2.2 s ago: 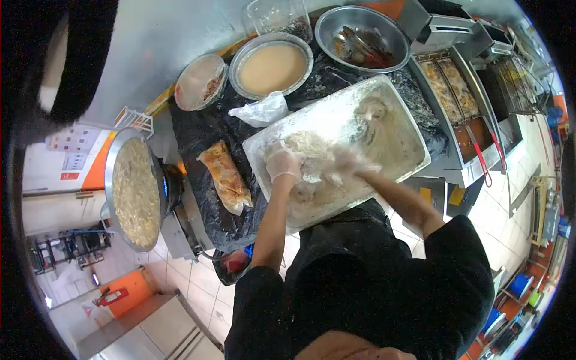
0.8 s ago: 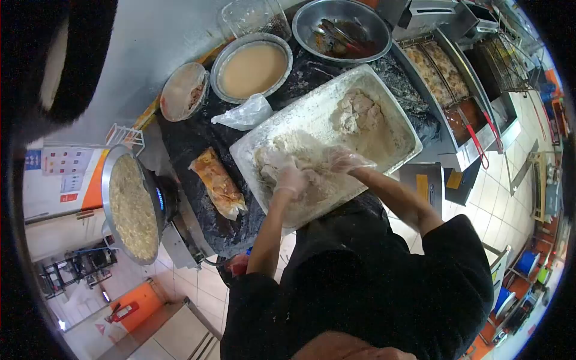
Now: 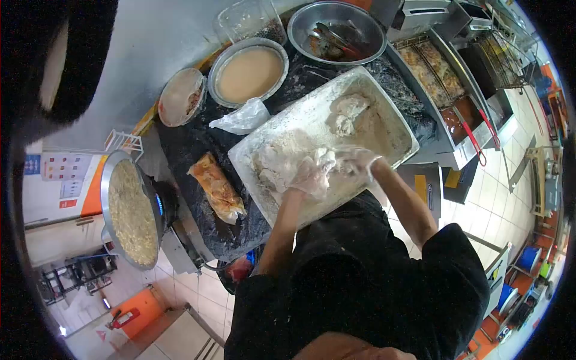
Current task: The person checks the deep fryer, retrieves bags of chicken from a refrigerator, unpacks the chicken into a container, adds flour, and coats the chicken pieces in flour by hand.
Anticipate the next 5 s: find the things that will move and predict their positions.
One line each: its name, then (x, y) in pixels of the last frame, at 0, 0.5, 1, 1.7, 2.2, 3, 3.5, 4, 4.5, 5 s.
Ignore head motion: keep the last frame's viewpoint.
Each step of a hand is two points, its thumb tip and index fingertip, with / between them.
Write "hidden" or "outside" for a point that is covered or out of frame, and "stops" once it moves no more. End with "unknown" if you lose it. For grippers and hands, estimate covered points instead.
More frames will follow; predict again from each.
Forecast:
flour-coated chicken piece: (346, 165) (379, 146) (379, 146) (379, 146) (379, 146) (379, 146) (379, 146) hidden hidden hidden
flour-coated chicken piece: hidden hidden hidden hidden (271, 155) (338, 139) (345, 115) stops
left hand: (327, 161)/(326, 157) (278, 169)/(269, 169) (275, 181)/(271, 181) (288, 143)/(277, 139) (273, 157)/(269, 159) (340, 144)/(334, 138) (300, 182)/(295, 178) (276, 153)/(269, 150) (301, 174)/(291, 170) (295, 148)/(296, 149)
right hand: (346, 156)/(336, 149) (279, 159)/(279, 140) (279, 156)/(279, 147) (383, 117)/(382, 119) (282, 187)/(279, 179) (378, 120)/(379, 118) (309, 183)/(301, 169) (327, 124)/(326, 120) (313, 163)/(312, 156) (303, 169)/(303, 159)

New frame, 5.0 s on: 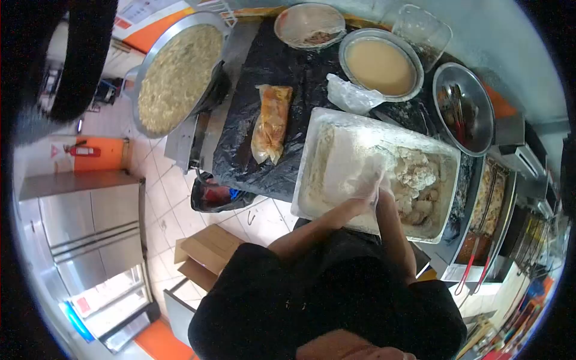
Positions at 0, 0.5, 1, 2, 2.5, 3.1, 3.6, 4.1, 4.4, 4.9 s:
plastic bag of marinated chicken: (272, 122) (272, 122) (272, 122) (274, 90) (300, 108) (308, 109) (294, 123) (293, 123) (286, 120) (284, 130)
large knife with red handle: (387, 119) (387, 119) (387, 119) (403, 133) (404, 127) (429, 155) (304, 113) (294, 95) (311, 122) (309, 86)
left hand: (371, 159)/(365, 157) (355, 152)/(352, 137) (300, 146)/(298, 140) (263, 87)/(257, 78) (270, 106)/(274, 100) (300, 98)/(302, 96) (292, 116)/(295, 114) (290, 117)/(292, 114) (255, 99)/(257, 98) (248, 114)/(248, 110)
right hand: (359, 179)/(364, 170) (351, 193)/(352, 187) (420, 138)/(419, 133) (423, 141)/(424, 138) (425, 130)/(425, 127) (452, 188)/(453, 182) (315, 149)/(317, 149) (299, 149)/(298, 146) (316, 162)/(317, 155) (314, 105)/(314, 95)

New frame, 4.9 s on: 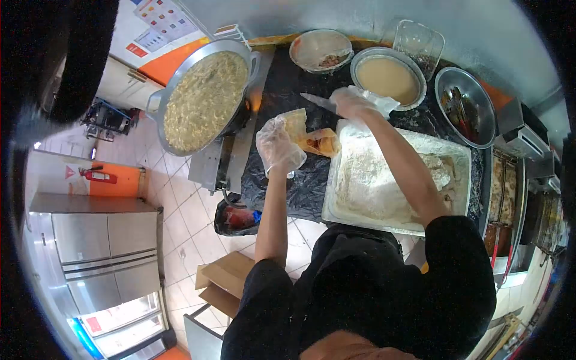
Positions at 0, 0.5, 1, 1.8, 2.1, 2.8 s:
plastic bag of marinated chicken: (313, 141) (306, 137) (352, 158) (389, 169) (393, 168) (357, 172)
left hand: (281, 127)/(281, 124) (280, 146)/(282, 141) (305, 137)/(315, 135) (399, 137)/(393, 135) (402, 131)/(398, 131) (317, 171)/(311, 152)
right hand: (337, 117)/(336, 109) (304, 116)/(308, 118) (404, 131)/(392, 140) (398, 168)/(398, 161) (397, 160)/(393, 152) (400, 150)/(402, 133)

